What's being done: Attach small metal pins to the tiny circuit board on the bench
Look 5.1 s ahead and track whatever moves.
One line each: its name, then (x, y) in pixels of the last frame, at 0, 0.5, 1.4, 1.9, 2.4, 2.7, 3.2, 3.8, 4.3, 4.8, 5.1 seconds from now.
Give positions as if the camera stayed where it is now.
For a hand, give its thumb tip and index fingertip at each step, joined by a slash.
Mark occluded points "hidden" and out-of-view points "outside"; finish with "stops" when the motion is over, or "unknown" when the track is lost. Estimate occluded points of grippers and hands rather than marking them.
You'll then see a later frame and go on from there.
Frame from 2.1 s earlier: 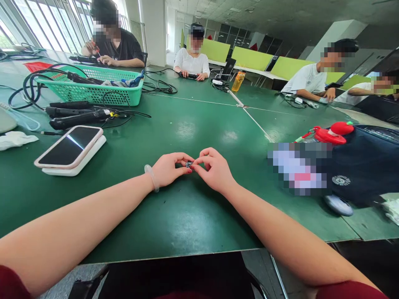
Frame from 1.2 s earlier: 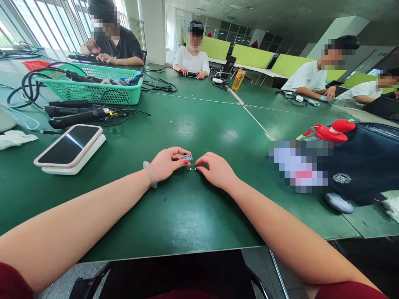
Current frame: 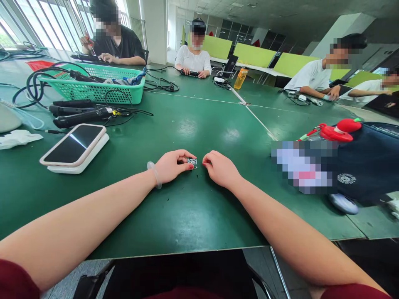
small silver metal pin: (194, 169) (194, 169) (194, 169) (194, 169) (194, 169) (194, 169) (194, 169) (194, 169) (194, 169) (195, 169) (205, 158)
left hand: (194, 166)/(195, 160) (195, 166)/(195, 160) (197, 171)/(196, 164) (197, 171)/(197, 164) (197, 166)/(196, 160) (193, 160)/(192, 155) (198, 164)/(195, 157) (195, 154)/(195, 153) (198, 159)/(195, 156) (201, 165)/(197, 159) (200, 167)/(197, 161)
right hand: (206, 162)/(204, 166) (198, 178)/(198, 174) (199, 163)/(195, 166) (197, 163)/(196, 164) (198, 161)/(199, 164) (192, 171)/(188, 169) (199, 158)/(198, 161) (202, 159)/(196, 150) (199, 168)/(198, 171) (200, 167)/(199, 170) (208, 159)/(207, 162)

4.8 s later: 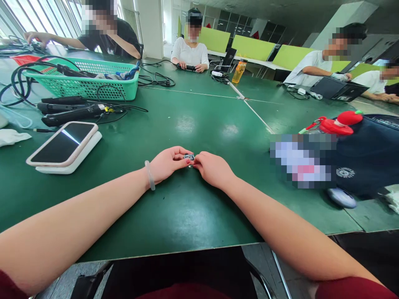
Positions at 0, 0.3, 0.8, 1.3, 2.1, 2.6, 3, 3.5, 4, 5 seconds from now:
tiny circuit board: (190, 157) (190, 159) (190, 159) (190, 156) (189, 156) (190, 155) (186, 151) (185, 151) (184, 150) (186, 153)
small silver metal pin: (191, 167) (200, 155) hidden hidden hidden hidden hidden hidden hidden hidden
left hand: (196, 162)/(193, 156) (196, 165)/(193, 158) (197, 165)/(194, 160) (195, 157)/(196, 153) (195, 159)/(194, 152) (195, 161)/(193, 153) (192, 154)/(191, 150) (189, 153)/(189, 149) (190, 153)/(188, 150) (191, 156)/(191, 152)
right hand: (196, 164)/(195, 167) (205, 156)/(203, 159) (197, 158)/(194, 160) (192, 160)/(194, 157) (191, 159)/(192, 156) (192, 161)/(191, 154) (191, 157)/(187, 156) (191, 161)/(186, 157) (193, 157)/(186, 154) (194, 156)/(188, 150)

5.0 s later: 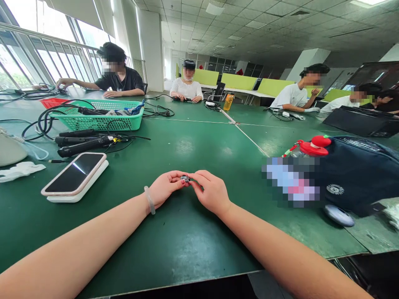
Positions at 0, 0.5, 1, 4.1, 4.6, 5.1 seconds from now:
left hand: (190, 182)/(190, 177) (189, 179)/(191, 173) (189, 177)/(192, 173) (145, 166)/(146, 165) (145, 164)/(146, 163) (161, 167)/(161, 167)

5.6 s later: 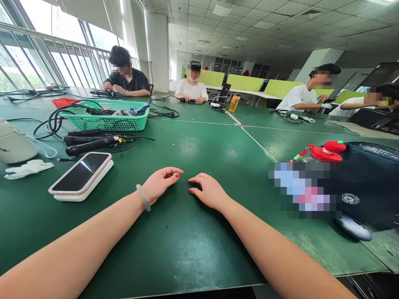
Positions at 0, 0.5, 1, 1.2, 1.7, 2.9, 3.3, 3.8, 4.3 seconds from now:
left hand: (183, 175)/(183, 173) (187, 181)/(188, 180) (189, 188)/(190, 178) (192, 189)/(192, 180) (190, 182)/(191, 175) (187, 188)/(193, 178) (185, 185)/(189, 175) (183, 182)/(184, 178) (182, 179)/(185, 177)
right hand: (190, 190)/(188, 182) (199, 193)/(196, 193) (197, 185)/(189, 180) (192, 187)/(179, 180) (189, 184)/(188, 183) (191, 182)/(190, 186) (191, 184)/(189, 189) (197, 189)/(191, 192) (193, 189)/(191, 193)

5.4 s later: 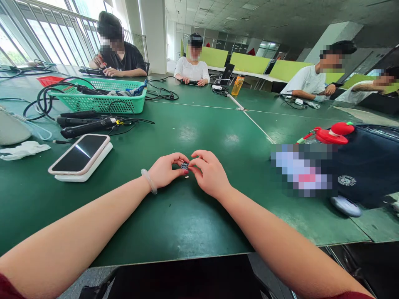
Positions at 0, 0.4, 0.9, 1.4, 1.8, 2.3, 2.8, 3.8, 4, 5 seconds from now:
small silver metal pin: (186, 177) (186, 177) (186, 177) (186, 177) (186, 177) (186, 177) (186, 177) (186, 177) (186, 177) (195, 176)
right hand: (191, 166)/(188, 168) (188, 177)/(188, 176) (190, 172)/(188, 174) (189, 169)/(188, 170) (196, 170)/(196, 172) (201, 187)/(200, 189) (195, 170)/(190, 171) (197, 171)/(193, 163) (200, 176)/(200, 175) (196, 174)/(196, 178)

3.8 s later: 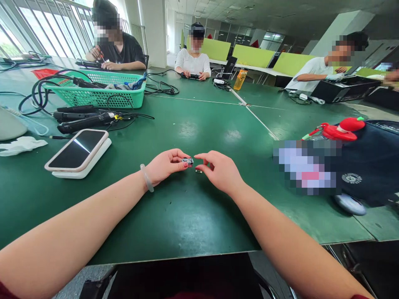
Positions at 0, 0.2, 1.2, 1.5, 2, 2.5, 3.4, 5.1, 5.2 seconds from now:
left hand: (193, 167)/(188, 161) (193, 166)/(188, 160) (193, 171)/(190, 164) (192, 171)/(189, 164) (193, 175)/(191, 167) (193, 176)/(189, 169) (186, 159)/(187, 153) unknown
right hand: (198, 167)/(194, 160) (200, 173)/(201, 172) (197, 171)/(196, 175) (203, 175)/(200, 175) (202, 167)/(202, 171) (194, 166)/(192, 169) (185, 170)/(190, 165) (200, 166)/(198, 164) (200, 166)/(198, 165)

